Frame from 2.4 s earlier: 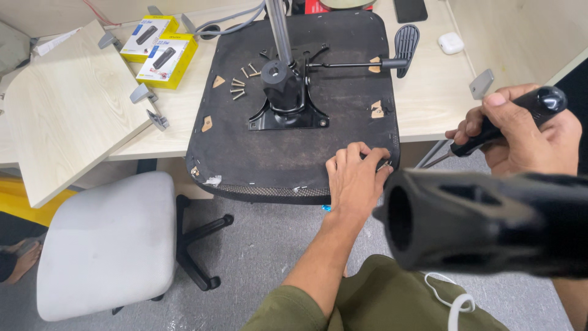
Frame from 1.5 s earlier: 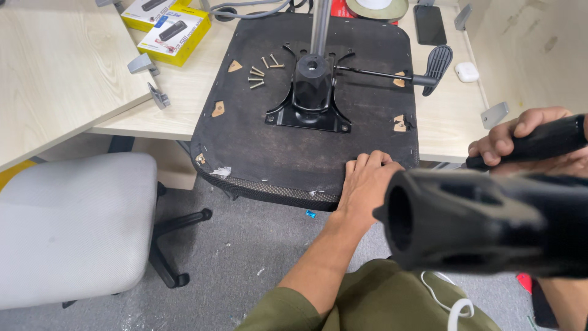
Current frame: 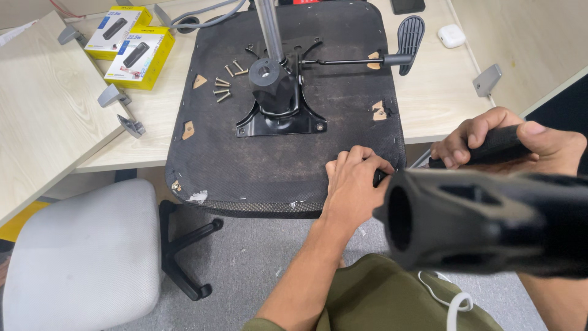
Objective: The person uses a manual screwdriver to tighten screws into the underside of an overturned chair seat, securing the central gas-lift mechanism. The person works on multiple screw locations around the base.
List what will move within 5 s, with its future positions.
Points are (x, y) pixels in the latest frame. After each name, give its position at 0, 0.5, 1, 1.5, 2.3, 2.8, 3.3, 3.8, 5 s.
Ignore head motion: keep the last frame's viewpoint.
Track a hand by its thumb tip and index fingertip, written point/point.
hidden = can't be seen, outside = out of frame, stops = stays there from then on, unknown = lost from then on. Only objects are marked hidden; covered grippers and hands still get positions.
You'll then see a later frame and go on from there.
black-handled screwdriver: (480, 152) (439, 136) (442, 122) (429, 119) (453, 125) (448, 125) (448, 121) (433, 124) (450, 120)
right hand: (527, 129)/(486, 151) (480, 98)/(457, 109) (514, 73)/(441, 110) (472, 79)/(427, 95) (511, 87)/(462, 101) (496, 79)/(468, 91) (494, 81)/(479, 80) (431, 94)/(456, 86) (500, 89)/(465, 83)

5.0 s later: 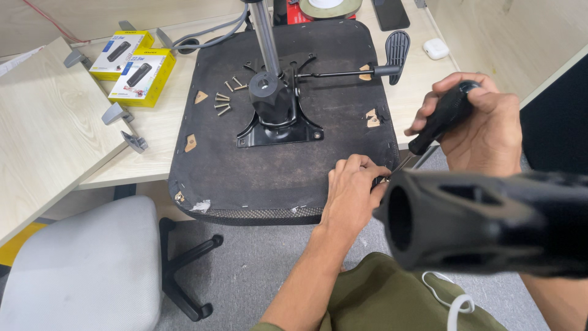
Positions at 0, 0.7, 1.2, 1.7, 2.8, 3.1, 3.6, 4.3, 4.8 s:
black-handled screwdriver: (437, 123) (446, 123) (444, 120) (436, 121) (433, 119) (428, 121) (447, 121) (450, 118) (449, 116)
right hand: (479, 93)/(448, 89) (495, 86)/(469, 94) (494, 86)/(461, 92) (463, 93)/(446, 91) (490, 75)/(444, 83) (456, 78)/(443, 88) (472, 79)/(459, 84) (522, 70)/(470, 90) (498, 74)/(455, 80)

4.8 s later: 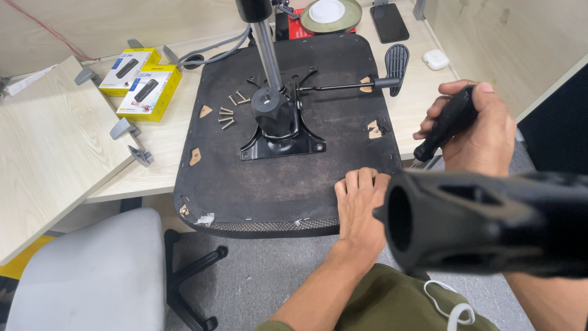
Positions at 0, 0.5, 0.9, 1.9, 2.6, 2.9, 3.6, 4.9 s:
black-handled screwdriver: (445, 126) (461, 140) (446, 128) (455, 125) (447, 125) (459, 129) (455, 131) (452, 124)
left hand: (387, 194)/(386, 178) (391, 204)/(387, 193) (411, 218)/(401, 190) (411, 211)/(396, 182) (417, 213)/(397, 186) (414, 215)/(402, 193) (406, 220)/(398, 200) (402, 211)/(393, 196)
right hand: (490, 86)/(449, 91) (489, 98)/(472, 112) (471, 103)/(461, 100) (513, 102)/(452, 117) (504, 99)/(439, 121) (512, 101)/(450, 129) (485, 93)/(462, 114) (496, 91)/(449, 117)

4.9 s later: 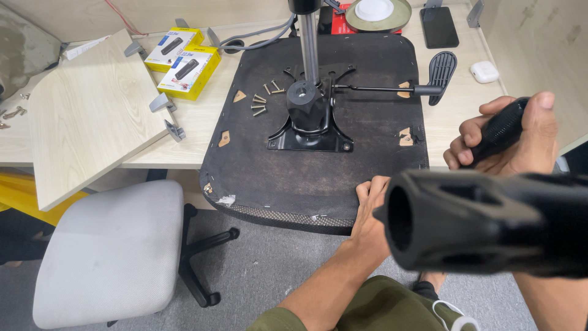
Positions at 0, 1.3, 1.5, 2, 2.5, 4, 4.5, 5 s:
black-handled screwdriver: (496, 133) hidden hidden outside outside outside (312, 303) (202, 197)
long silver screw: hidden (348, 180) (300, 167) (265, 186) (215, 184) (261, 131) stops
left hand: (424, 219)/(417, 202) (342, 160)/(350, 157) (290, 159)/(299, 152) (253, 196)/(256, 189) (200, 197)/(208, 189) (232, 154)/(231, 136) (215, 199)/(219, 186) (216, 206)/(219, 193)
right hand: (554, 103)/(494, 126) (527, 313)/(513, 328) outside outside outside (384, 329)/outside (294, 267)/(299, 275) (180, 201)/(197, 208)

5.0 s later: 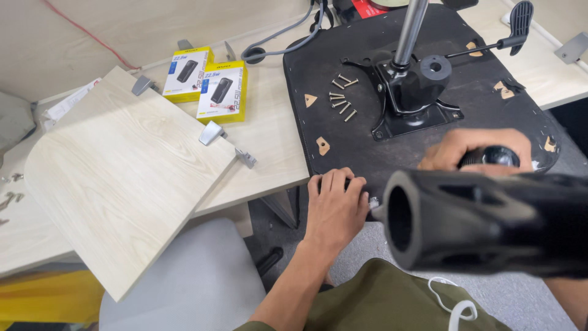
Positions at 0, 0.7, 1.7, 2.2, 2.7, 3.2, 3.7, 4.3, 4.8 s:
black-handled screwdriver: (487, 160) (423, 140) (393, 157) (374, 163) (354, 157) (358, 148) (357, 146) (366, 147) (369, 141)
left hand: (365, 197)/(361, 183) (344, 199)/(332, 181) (344, 198)/(338, 191) (348, 198)/(341, 191) (346, 196)/(337, 189) (343, 197)/(340, 188) (343, 195)/(338, 190) (348, 195)/(330, 188) (342, 198)/(342, 187)
right hand: (462, 173)/(446, 184) (447, 125)/(428, 144) (405, 135)/(396, 152) (382, 134)/(366, 158) (375, 123)/(346, 149) (359, 124)/(364, 118) (364, 123)/(348, 121) (361, 126)/(357, 130) (388, 98)/(373, 128)

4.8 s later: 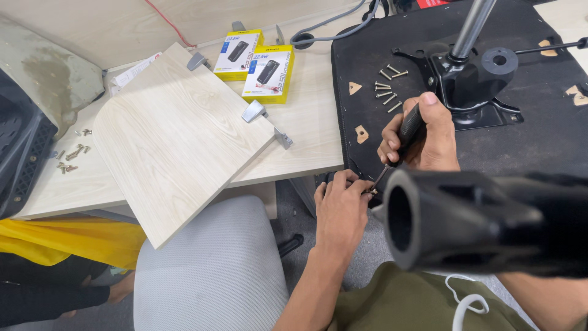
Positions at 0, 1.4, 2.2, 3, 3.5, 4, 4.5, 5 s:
right hand: (432, 91)/(410, 123) (463, 109)/(396, 133) (391, 141)/(415, 99) (395, 134)/(425, 86) (387, 138)/(417, 98) (404, 126)/(423, 95) (403, 126)/(409, 98) (393, 127)/(411, 104)

